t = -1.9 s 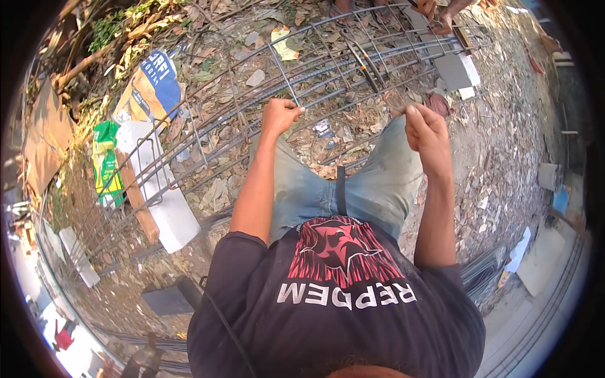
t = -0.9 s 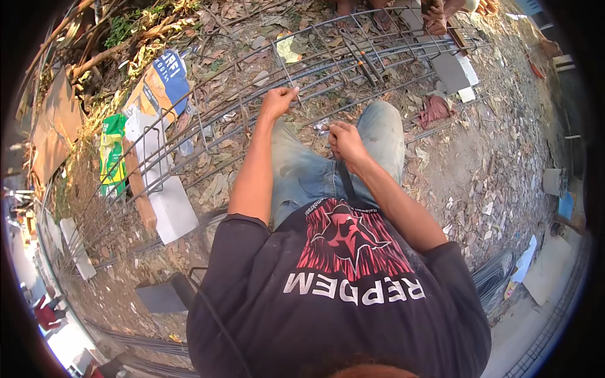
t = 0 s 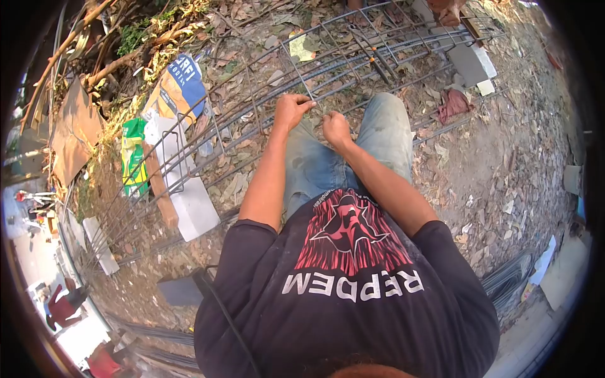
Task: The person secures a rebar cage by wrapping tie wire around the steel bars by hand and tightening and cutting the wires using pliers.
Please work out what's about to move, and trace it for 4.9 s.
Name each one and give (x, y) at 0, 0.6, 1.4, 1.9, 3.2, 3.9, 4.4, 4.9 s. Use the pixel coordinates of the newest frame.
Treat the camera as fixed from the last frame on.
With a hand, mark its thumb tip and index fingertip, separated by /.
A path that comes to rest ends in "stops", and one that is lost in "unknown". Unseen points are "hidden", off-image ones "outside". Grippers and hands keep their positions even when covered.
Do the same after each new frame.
thin tie wire: (319, 108) (321, 106) (317, 102) (318, 104) (314, 96) (315, 100) (320, 109) (308, 101)
right hand: (325, 116)/(324, 119) (328, 113)/(327, 115) (321, 103)/(319, 106) (321, 109)/(317, 111) (317, 93)/(323, 95) (329, 118)/(326, 100) (324, 127)/(321, 124) (308, 96)/(322, 91)

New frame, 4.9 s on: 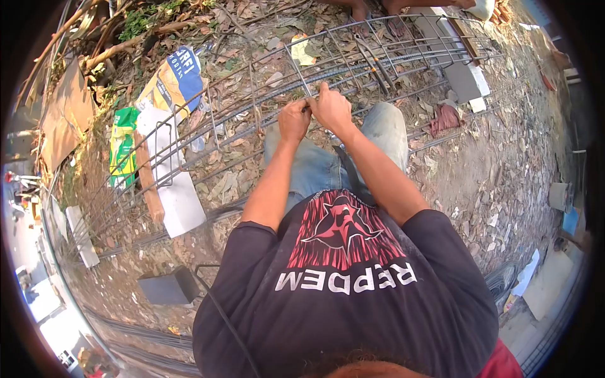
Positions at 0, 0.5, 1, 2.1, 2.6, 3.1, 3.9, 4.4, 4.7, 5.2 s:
steel pliers with orange-banded black handles: (376, 65) (376, 65) (376, 65) (369, 54) (368, 96) (340, 108) (334, 119) (337, 114) (342, 120) (341, 118)
left hand: (312, 108)/(309, 104) (311, 101)/(309, 105) (314, 103)/(310, 107) (313, 94)/(310, 106) stops
right hand: (310, 99)/(324, 95) (319, 106)/(319, 104) (319, 106)/(321, 106) (371, 72)/(379, 63) (383, 115)/(381, 111) (356, 121)/(358, 115) (346, 126)/(351, 115) (348, 125)/(362, 121) (343, 129)/(354, 131) (355, 124)/(356, 113)

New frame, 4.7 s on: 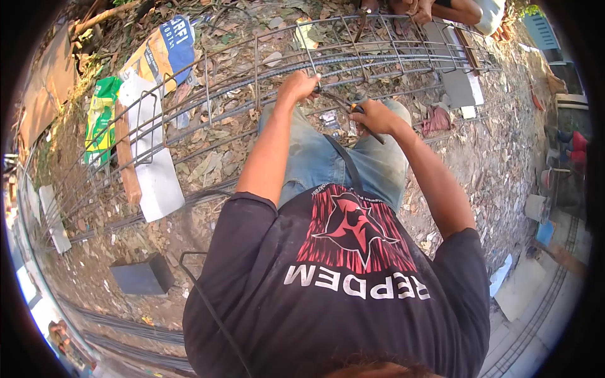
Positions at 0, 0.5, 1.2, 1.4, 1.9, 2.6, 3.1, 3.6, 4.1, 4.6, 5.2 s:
steel pliers with orange-banded black handles: (348, 108) (348, 106) (346, 107) (348, 98) (349, 114) (343, 120) (336, 123) (338, 136) (348, 144) (415, 55) (416, 59)
thin tie wire: (316, 87) (316, 86) (316, 88) (317, 87) (315, 89) (314, 81) (328, 109) (317, 93) (223, 72) (293, 94) (404, 110)
left hand: (318, 75)/(314, 93) (319, 76)/(312, 90) (319, 76)/(314, 93) (319, 75)/(315, 91) (320, 75)/(315, 90) (312, 69)/(305, 77) (334, 113)/(336, 121) (316, 92)/(318, 100) (221, 80)/(234, 82) (296, 103)/(305, 107) (404, 118)/(396, 122)
right hand: (350, 117)/(358, 120) (362, 113)/(365, 102) (355, 119)/(364, 112) (370, 104)/(368, 94) (350, 121)/(358, 133) (347, 124)/(342, 137) (335, 137)/(344, 128) (346, 147)/(336, 139) (376, 154)/(355, 141) (415, 66)/(422, 52) (418, 90)/(408, 84)

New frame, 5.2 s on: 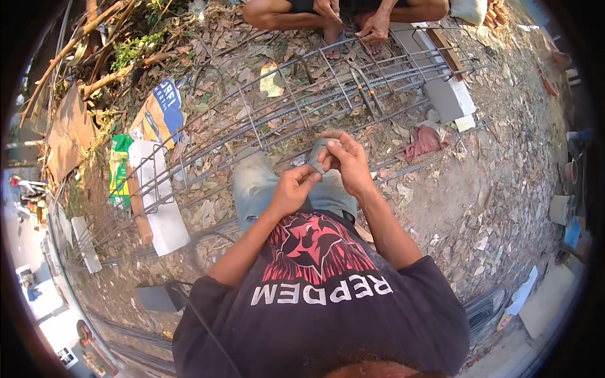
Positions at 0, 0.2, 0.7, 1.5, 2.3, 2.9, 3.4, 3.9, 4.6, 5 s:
thin tie wire: (319, 166) (315, 156) (324, 179) (321, 174) (357, 173) (354, 164) (329, 166) (306, 162) (293, 93) (292, 92)
left hand: (319, 175)/(318, 177) (313, 166)/(316, 159) (327, 189)/(317, 191) (303, 147)/(306, 155) (307, 104)/(294, 118) (312, 121)/(292, 116) (324, 155)/(320, 173) (303, 148)/(296, 164) (291, 93)/(284, 100) (292, 91)/(289, 95)
right hand: (329, 143)/(322, 137) (318, 150)/(311, 143) (329, 184)/(327, 174) (331, 181)/(328, 173) (361, 179)/(360, 172) (360, 171)/(359, 161) (334, 167)/(331, 163) (316, 168)/(315, 169) (295, 100)/(299, 98) (298, 101)/(299, 98)

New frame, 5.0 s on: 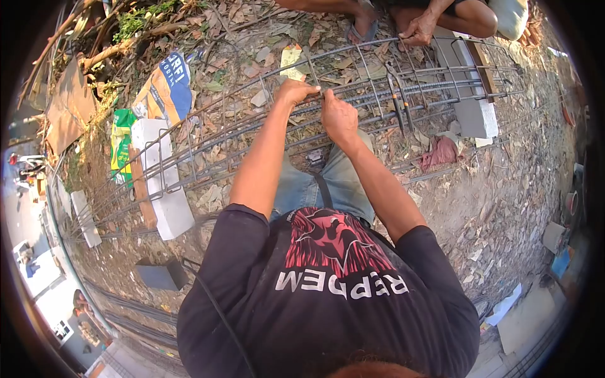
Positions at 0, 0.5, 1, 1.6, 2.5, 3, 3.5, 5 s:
steel pliers with orange-banded black handles: (398, 98) (398, 98) (398, 98) (398, 98) (398, 98) (398, 98) (398, 98) (343, 80)
left hand: (320, 88)/(316, 90) (320, 87)/(309, 89) (321, 89)/(311, 90) (317, 93)/(313, 90) (318, 96)/(316, 93) (317, 97)/(316, 94) (317, 96)/(315, 92) (309, 102)/(309, 54)
right hand: (328, 104)/(330, 101) (326, 99)/(326, 97) (329, 101)/(331, 100) (327, 78)/(327, 77) (334, 108)/(336, 101) (325, 91)/(324, 92) (323, 93)/(326, 92) (363, 79)/(352, 64)

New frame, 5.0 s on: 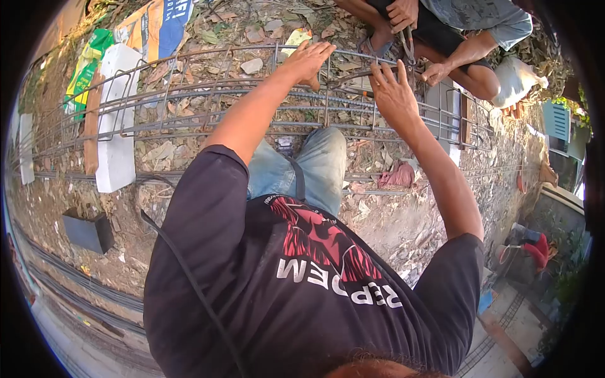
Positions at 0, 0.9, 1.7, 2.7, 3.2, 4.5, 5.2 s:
steel pliers with orange-banded black handles: (359, 83) (344, 87) (356, 93) (363, 90) (362, 90) (356, 92) (304, 184)
thin tie wire: (327, 87) (327, 87) (327, 87) (327, 87) (327, 87) (327, 87) (278, 149)
left hand: (311, 88)/(334, 46) (314, 87)/(335, 47) (315, 89)/(335, 47) (314, 89)/(334, 48) (315, 90)/(335, 47) (317, 90)/(333, 42) (275, 159)/(281, 151)
right hand: (381, 91)/(376, 73) (363, 92)/(364, 78) (364, 109)/(372, 107) (374, 105)/(382, 104) (364, 93)/(372, 96) (367, 96)/(370, 92) (304, 190)/(293, 182)

